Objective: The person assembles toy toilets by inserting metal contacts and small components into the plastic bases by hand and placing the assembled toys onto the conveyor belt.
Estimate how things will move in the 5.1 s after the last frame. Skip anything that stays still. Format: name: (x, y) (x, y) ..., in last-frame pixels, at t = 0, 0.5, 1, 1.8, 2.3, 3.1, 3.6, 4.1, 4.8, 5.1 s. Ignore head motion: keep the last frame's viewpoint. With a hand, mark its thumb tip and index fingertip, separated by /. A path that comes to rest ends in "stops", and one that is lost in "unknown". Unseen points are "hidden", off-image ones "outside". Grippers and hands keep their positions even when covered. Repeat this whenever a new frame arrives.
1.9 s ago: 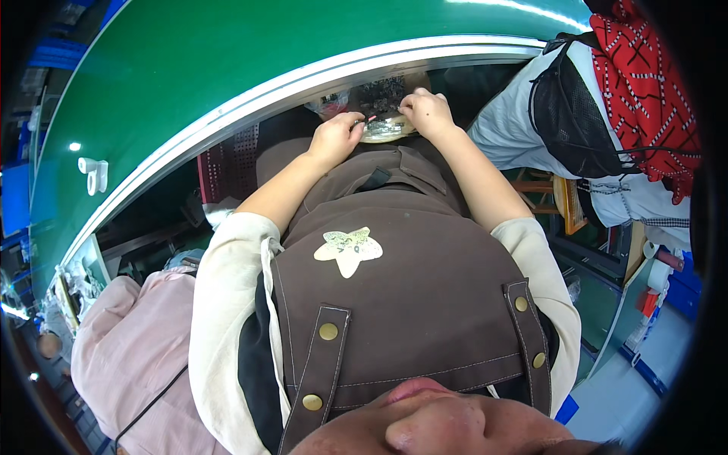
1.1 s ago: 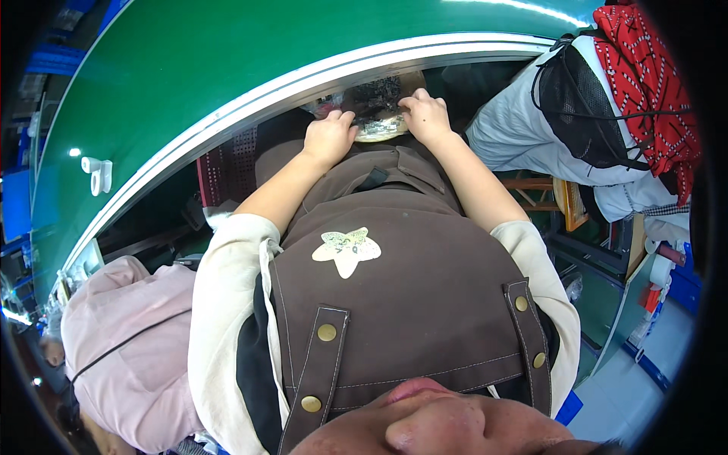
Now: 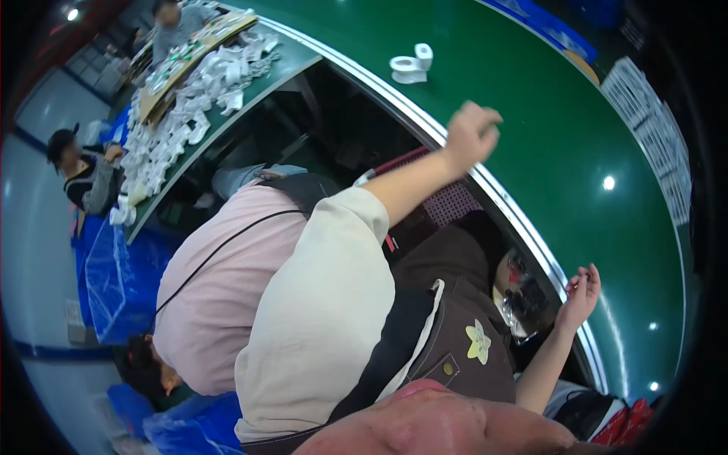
white toy toilet: (412, 66) (421, 70) (438, 68) (568, 203) (574, 212) (578, 221) (582, 232) (585, 238) (594, 241) (597, 233)
left hand: (490, 133)/(494, 122) (414, 86)/(399, 59) (433, 84)/(420, 67) (548, 214)/(552, 190) (553, 221)/(559, 200) (551, 228)/(564, 212) (554, 248)/(570, 231) (561, 279)/(569, 269) (535, 214)/(534, 208) (536, 212)/(547, 202)
right hand: (583, 276)/(588, 265) (586, 264)/(585, 253) stops

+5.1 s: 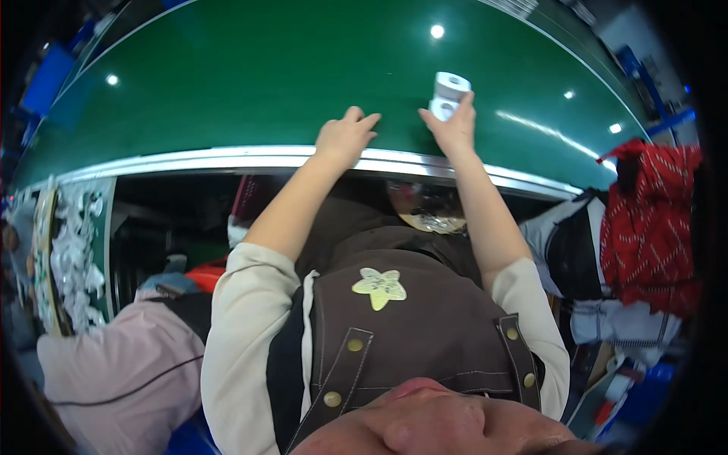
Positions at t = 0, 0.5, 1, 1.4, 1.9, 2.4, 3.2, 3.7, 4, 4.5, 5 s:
white toy toilet: (448, 97) (455, 140) (453, 192) (460, 197) (477, 184) (463, 178) (467, 183) (456, 176) (452, 169) (451, 190) (455, 198)
black and copper battery: hidden hidden (428, 185) (438, 186) (442, 187) (447, 187) (453, 184) (450, 162) (449, 165) (442, 188) hidden
black and copper battery: hidden hidden (409, 195) (412, 203) hidden hidden hidden hidden hidden (438, 187) hidden
left hand: (372, 136)/(375, 117) (377, 135)/(386, 120) (432, 196)/(437, 173) (436, 206)/(438, 180) (445, 200)/(447, 188) (446, 207)/(447, 187) (449, 212)/(447, 180) (450, 199)/(442, 152) (434, 178)/(423, 134) (445, 205)/(443, 177) (446, 207)/(454, 195)
right hand: (424, 112)/(469, 90) (474, 148)/(463, 123) (480, 207)/(449, 172) (485, 216)/(457, 177) (489, 211)/(475, 170) (482, 195)/(457, 166) (489, 202)/(462, 168) (479, 185)/(445, 155) (477, 172)/(443, 151) (469, 203)/(447, 168) (472, 211)/(454, 175)

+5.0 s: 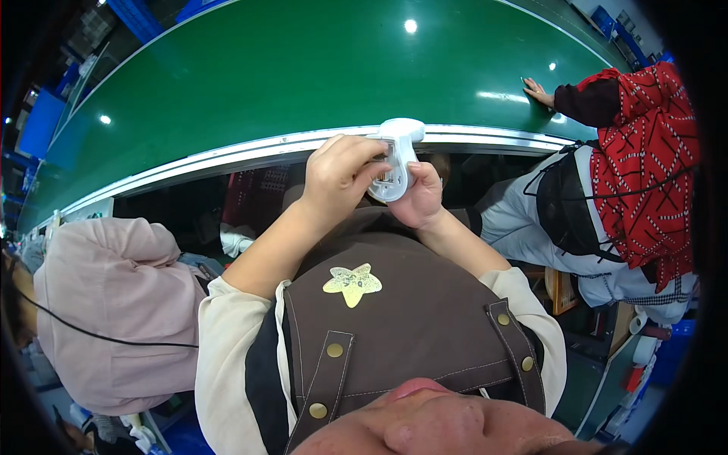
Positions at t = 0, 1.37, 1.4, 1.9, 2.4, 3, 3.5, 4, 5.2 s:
white toy toilet: (395, 158) (481, 151) (482, 150) (455, 96) (433, 49) (464, 97) (459, 104) (456, 80) (480, 66)
black and copper battery: hidden (406, 152) (409, 148) (413, 120) (416, 99) hidden hidden hidden hidden
black and copper battery: hidden (405, 151) (407, 148) (409, 120) (410, 101) hidden hidden hidden hidden
left hand: (379, 164)/(379, 147) (411, 193)/(425, 161) (411, 192)/(425, 160) (340, 115)/(339, 93) (346, 119)/(346, 101) (445, 113)/(452, 99) (452, 128)/(451, 124) (346, 145)/(342, 142) (354, 122)/(344, 122)
right hand: (414, 166)/(389, 136) (447, 148)/(436, 117) (449, 145)/(439, 116) (421, 104)/(453, 79) (430, 57)/(447, 36) (478, 96)/(466, 86) (472, 95)/(461, 83) (447, 112)/(453, 80) (476, 126)/(483, 95)

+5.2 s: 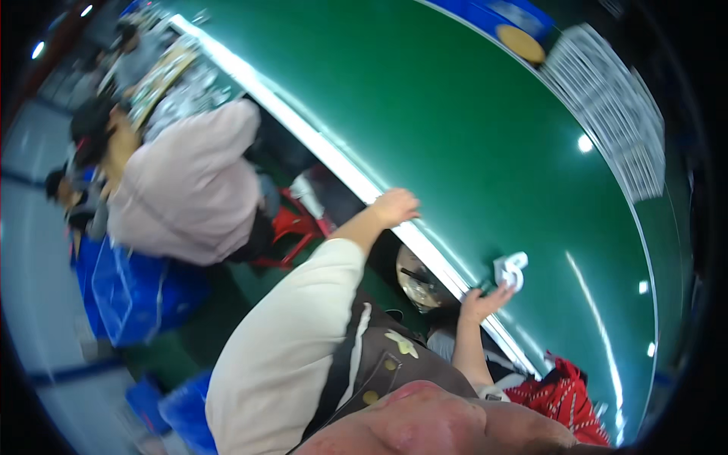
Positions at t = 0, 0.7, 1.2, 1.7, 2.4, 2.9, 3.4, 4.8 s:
white toy toilet: (510, 273) (510, 297) stops
white toy toilet: hidden (117, 245) (117, 245) (117, 245) (118, 246) (117, 246) (107, 259) (122, 248)
white toy toilet: hidden hidden hidden hidden hidden hidden (86, 238) (124, 244)
left hand: (417, 216)/(412, 209) (284, 294)/(286, 296) (215, 303)/(216, 299) (146, 259)/(146, 263) (135, 243)/(129, 243) (131, 247)/(130, 246) (123, 263)/(121, 264) (134, 238)/(131, 242)
right hand: (482, 291)/(508, 280) (486, 282)/(514, 273) (484, 298)/(506, 291) (329, 244)/(327, 224) (177, 155)/(173, 149) (179, 153)/(177, 152) (232, 256)/(239, 255) (131, 252)/(146, 224)

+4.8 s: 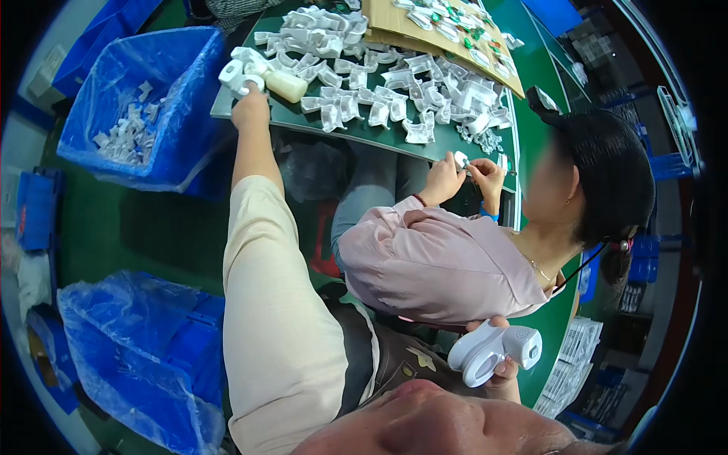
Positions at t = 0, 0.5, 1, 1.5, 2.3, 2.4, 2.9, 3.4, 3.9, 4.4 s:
white toy toilet: (494, 351) (490, 362) (520, 379) (498, 392) (492, 380) (491, 381) (484, 388) (485, 390) (489, 399) (481, 393)
white toy toilet: (241, 78) (235, 83) (209, 116) (484, 302) (467, 325) stops
left hand: (267, 94)/(253, 89) (252, 92)/(242, 91) (237, 161)/(229, 156) (487, 347)/(496, 339) (444, 340)/(448, 337) (399, 323)/(399, 317) (340, 326)/(334, 323) (380, 310)/(375, 307) (401, 295)/(398, 292) (465, 346)/(472, 341)
right hand: (497, 370)/(495, 318) (495, 382)/(490, 327) (504, 389)/(496, 335) (488, 382)/(491, 374) (481, 377)/(485, 377) (479, 379)/(483, 378) (472, 389)/(481, 383) (467, 391)/(479, 386) (473, 392)/(483, 389) (480, 389)/(485, 386)

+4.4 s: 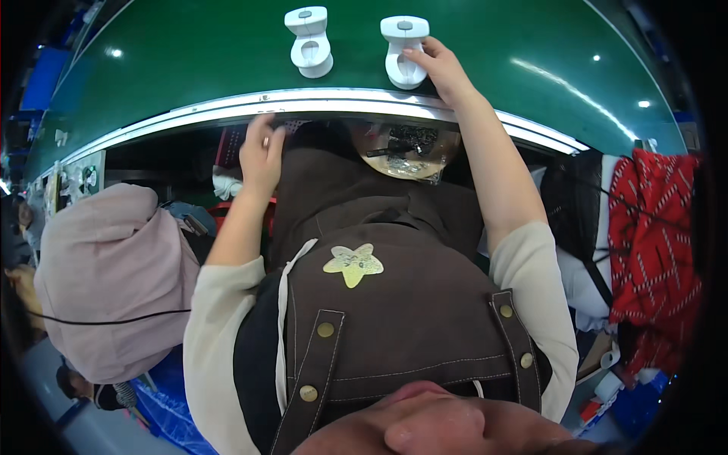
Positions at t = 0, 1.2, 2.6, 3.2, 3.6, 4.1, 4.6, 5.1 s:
white toy toilet: (405, 50) (410, 42) (444, 53) (435, 64) (439, 62) (435, 68) (429, 64) (442, 64)
black and copper battery: hidden (326, 47) hidden (413, 55) (428, 67) (415, 75) (426, 72) (437, 69)
black and copper battery: hidden hidden hidden hidden (382, 44) (398, 48) (411, 45) (430, 61)
left hand: (281, 127)/(275, 113) (329, 52)/(322, 42) (409, 75)/(407, 65) (411, 57)/(410, 37) (401, 62)/(400, 24) (403, 59)/(403, 26) (417, 59)/(412, 32) (424, 92)/(429, 45)
right hand: (405, 51)/(410, 35) (431, 33)/(420, 18) (465, 66)/(484, 38) (454, 64)/(461, 40) (471, 63)/(462, 39) (463, 71)/(466, 46) (455, 63)/(452, 42) (469, 61)/(461, 42)

